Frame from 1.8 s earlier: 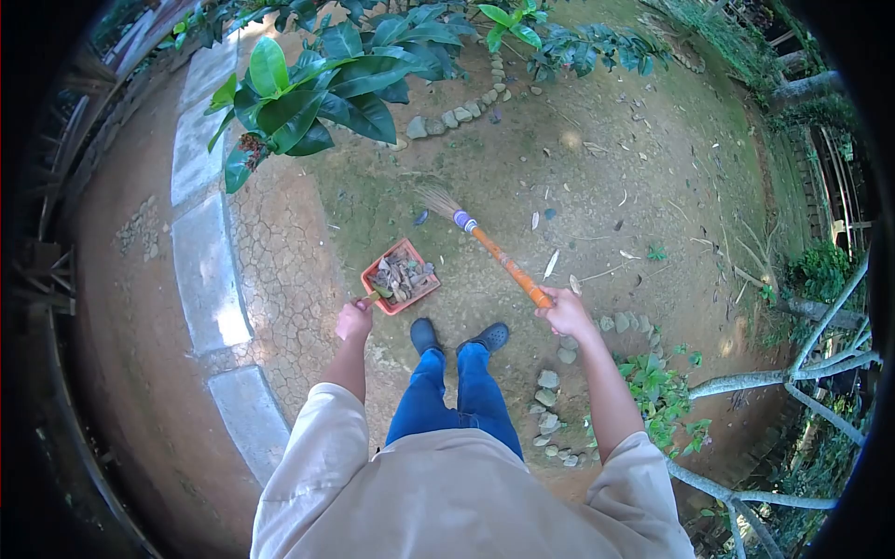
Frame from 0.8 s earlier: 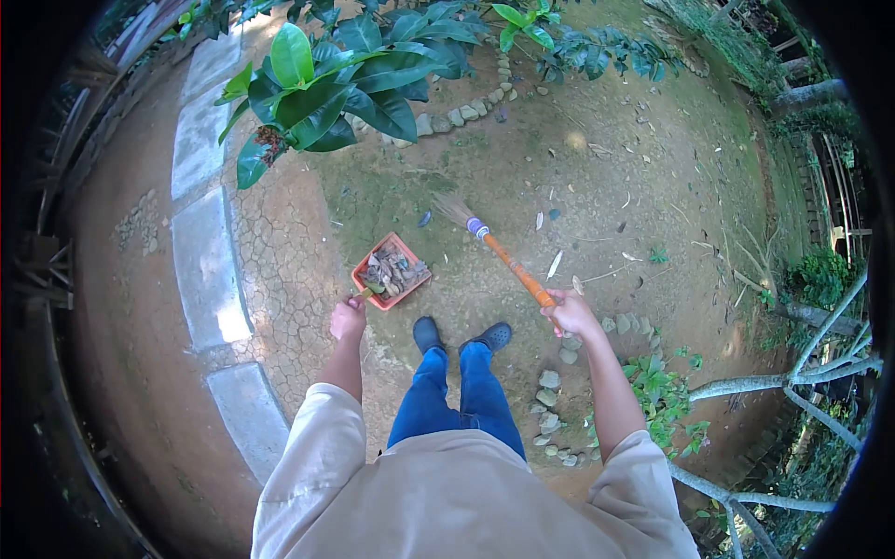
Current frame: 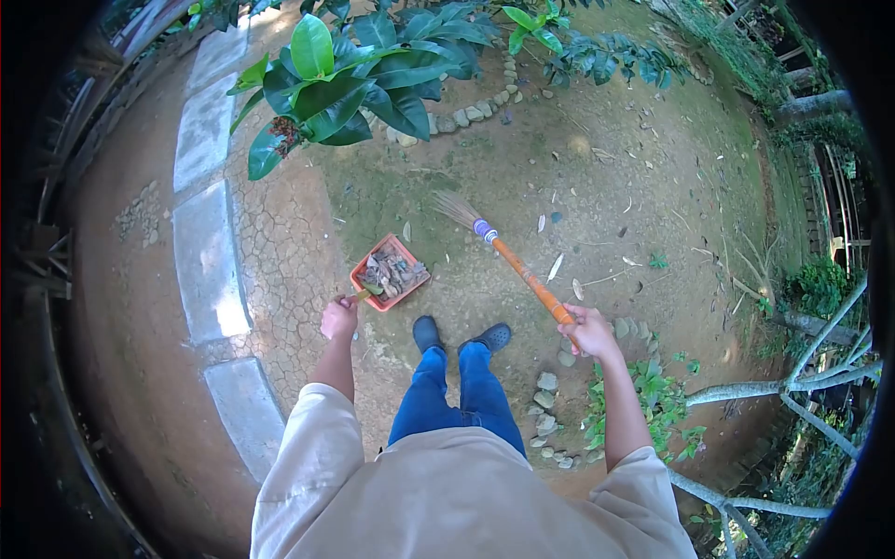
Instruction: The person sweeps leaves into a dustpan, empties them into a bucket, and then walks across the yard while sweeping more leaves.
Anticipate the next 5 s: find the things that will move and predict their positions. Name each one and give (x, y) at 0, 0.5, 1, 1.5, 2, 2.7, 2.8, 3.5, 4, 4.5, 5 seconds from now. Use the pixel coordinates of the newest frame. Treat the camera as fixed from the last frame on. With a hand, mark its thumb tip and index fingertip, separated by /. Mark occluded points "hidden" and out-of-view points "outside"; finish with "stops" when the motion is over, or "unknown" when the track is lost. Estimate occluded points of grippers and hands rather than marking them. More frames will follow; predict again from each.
orange-handled broom: (508, 256) (474, 295) (517, 290) (555, 311) (538, 323) (619, 330) (629, 332) (631, 337) (654, 329) (637, 279) (622, 278)
orange long-handled dustpan: (390, 273) (385, 274) (396, 268) (416, 273) (422, 275) (469, 264) (485, 262) (558, 254) (567, 247) (556, 209) (544, 201)
pile of dry leaves: (390, 273) (382, 277) (396, 271) (415, 275) (421, 278) (469, 265) (485, 263) (556, 253) (566, 248) (555, 209) (543, 202)
long pale leaf: (555, 267) (555, 267) (555, 267) (555, 267) (555, 267) (555, 267) (555, 267) (519, 253) (527, 252) (519, 222) hidden
small whitish leaf: (541, 224) (541, 224) (541, 224) (541, 224) (541, 224) (541, 224) (541, 224) (541, 224) (541, 224) (541, 224) (594, 187)
left hand: (352, 303)/(345, 298) (349, 308)/(341, 302) (363, 312)/(357, 305) (378, 303)/(376, 297) (390, 299)/(384, 294) (435, 282)/(424, 273) (449, 276)/(440, 269) (530, 254)/(523, 250) (535, 240)/(526, 231) (523, 204)/(515, 195) (511, 195)/(505, 190)
right hand: (561, 330)/(565, 306) (555, 356)/(551, 333) (579, 370)/(583, 343) (580, 386)/(585, 367) (587, 409)/(589, 386) (629, 412)/(638, 394) (635, 411)/(642, 396) (650, 413)/(649, 399) (651, 398)/(653, 390) (634, 339)/(637, 331) (635, 359)/(636, 350)

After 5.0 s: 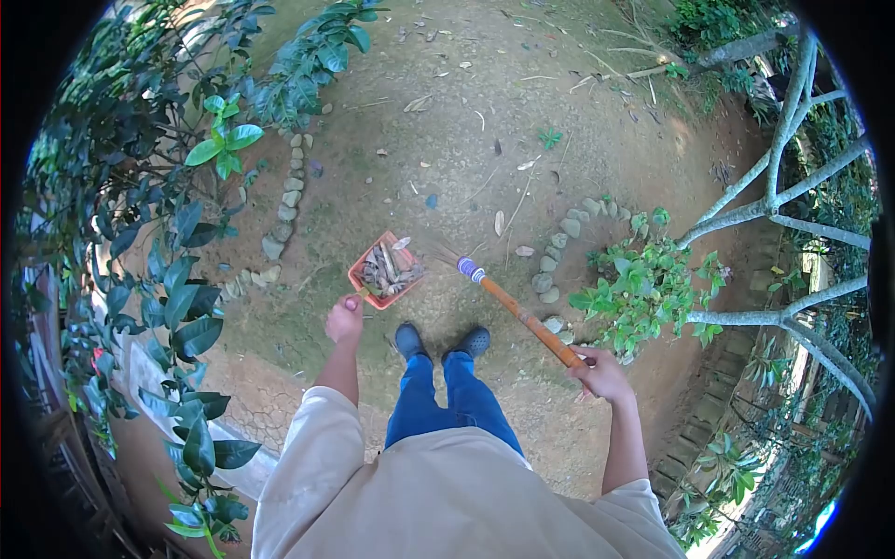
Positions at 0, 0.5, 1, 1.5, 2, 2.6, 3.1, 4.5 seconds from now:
orange-handled broom: (503, 298) (502, 244) (472, 303) (507, 293) (493, 310) (511, 260) (489, 273) (479, 194)
orange long-handled dustpan: (387, 270) (386, 270) (385, 271) (383, 273) (382, 272) (383, 260) (384, 247) (375, 226)
pile of dry leaves: (387, 271) (386, 271) (382, 275) (383, 276) (380, 275) (381, 261) (381, 250) (374, 229)
left hand: (358, 302)/(351, 299) (361, 299)/(347, 294) (358, 302)/(347, 296) (357, 307)/(347, 302) (351, 304)/(343, 298) (351, 287)/(340, 283) (351, 273)/(340, 272) (346, 258)/(334, 258)
right hand: (570, 372)/(570, 349) (544, 313)/(547, 292) (546, 375)/(544, 350) (553, 370)/(559, 350) (559, 392)/(560, 368) (557, 337)/(561, 315) (572, 333)/(565, 312) (560, 240)/(553, 224)

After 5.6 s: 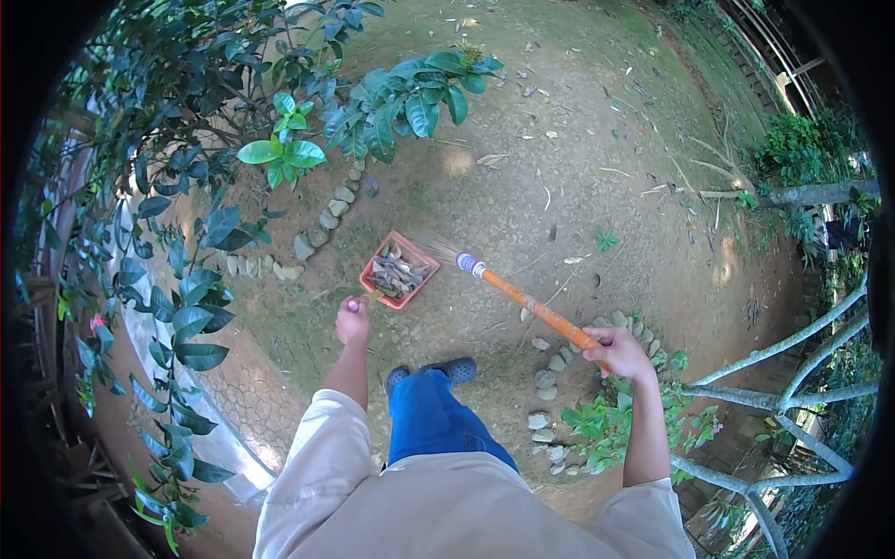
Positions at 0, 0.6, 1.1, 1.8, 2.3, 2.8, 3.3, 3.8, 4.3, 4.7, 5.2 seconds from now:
orange-handled broom: (510, 291) (428, 193) (410, 208) (429, 219) (440, 223) (482, 275) (471, 323) (504, 320) (484, 346) (503, 327) (479, 300)
orange long-handled dustpan: (400, 270) (371, 267) (349, 271) (355, 273) (357, 274) (364, 272) (376, 269) (385, 266) (404, 279) (393, 281) (365, 276)
pile of dry leaves: (397, 273) (370, 269) (348, 273) (354, 274) (356, 276) (362, 275) (374, 270) (383, 267) (402, 280) (392, 282) (363, 277)
left hand: (363, 302)/(350, 297) (342, 310)/(330, 306) (326, 315)/(316, 312) (325, 312)/(317, 309) (326, 315)/(317, 308) (335, 307)/(328, 300) (350, 295)/(343, 286) (353, 295)/(348, 285) (361, 297)/(357, 287) (343, 305)/(334, 294) (325, 305)/(316, 298)
right hand: (587, 356)/(583, 333) (478, 242)/(481, 223) (499, 235)/(493, 217) (511, 258)/(506, 239) (503, 265)/(496, 249) (554, 345)/(555, 319) (527, 396)/(530, 372) (538, 414)/(548, 391) (528, 428)/(533, 404) (541, 424)/(550, 402) (520, 386)/(528, 365)

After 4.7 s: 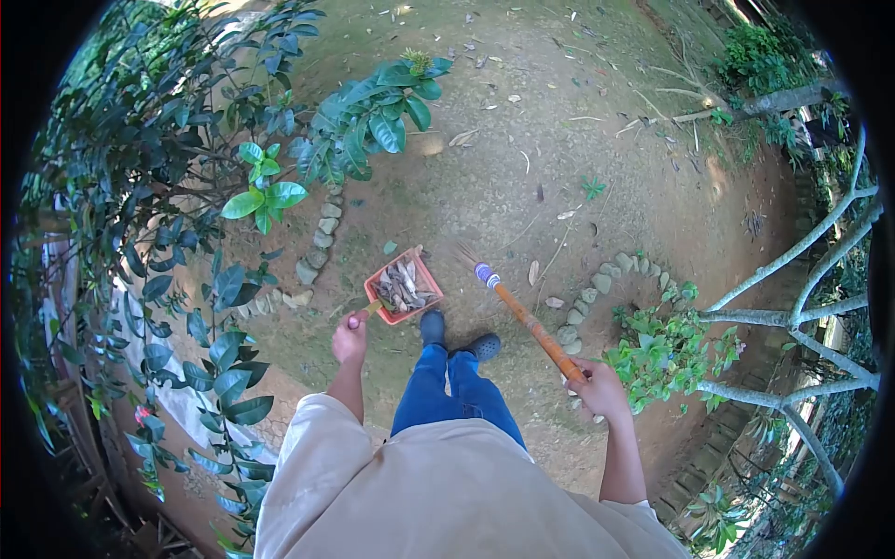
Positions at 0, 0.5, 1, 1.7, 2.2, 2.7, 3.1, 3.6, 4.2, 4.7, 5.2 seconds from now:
orange-handled broom: (515, 306) (487, 287) (464, 319) (452, 267) (447, 297) (480, 305) (473, 353) (528, 392) (602, 395) (609, 359) (599, 339)
orange long-handled dustpan: (403, 286) (375, 289) (371, 290) (355, 293) (356, 292) (375, 295) (381, 305) (419, 318) (500, 300) (516, 273) (523, 253)
pile of dry leaves: (401, 288) (374, 290) (369, 293) (354, 295) (357, 294) (375, 296) (379, 306) (417, 319) (498, 300) (514, 271) (521, 253)
left hand: (362, 322)/(352, 314) (346, 327)/(335, 323) (344, 328)/(334, 323) (332, 334)/(322, 330) (335, 339)/(325, 334) (344, 341)/(335, 334) (351, 336)/(342, 330) (376, 334)/(364, 327) (457, 296)/(447, 282) (480, 261)/(474, 248) (493, 242)/(489, 230)
right hand: (569, 386)/(574, 364) (543, 357)/(546, 335) (548, 380)/(543, 356) (513, 328)/(512, 304) (539, 361)/(535, 336) (543, 377)/(542, 352) (542, 421)/(542, 396) (563, 472)/(570, 448) (589, 461)/(600, 443) (592, 419)/(602, 407) (589, 425)/(593, 414)

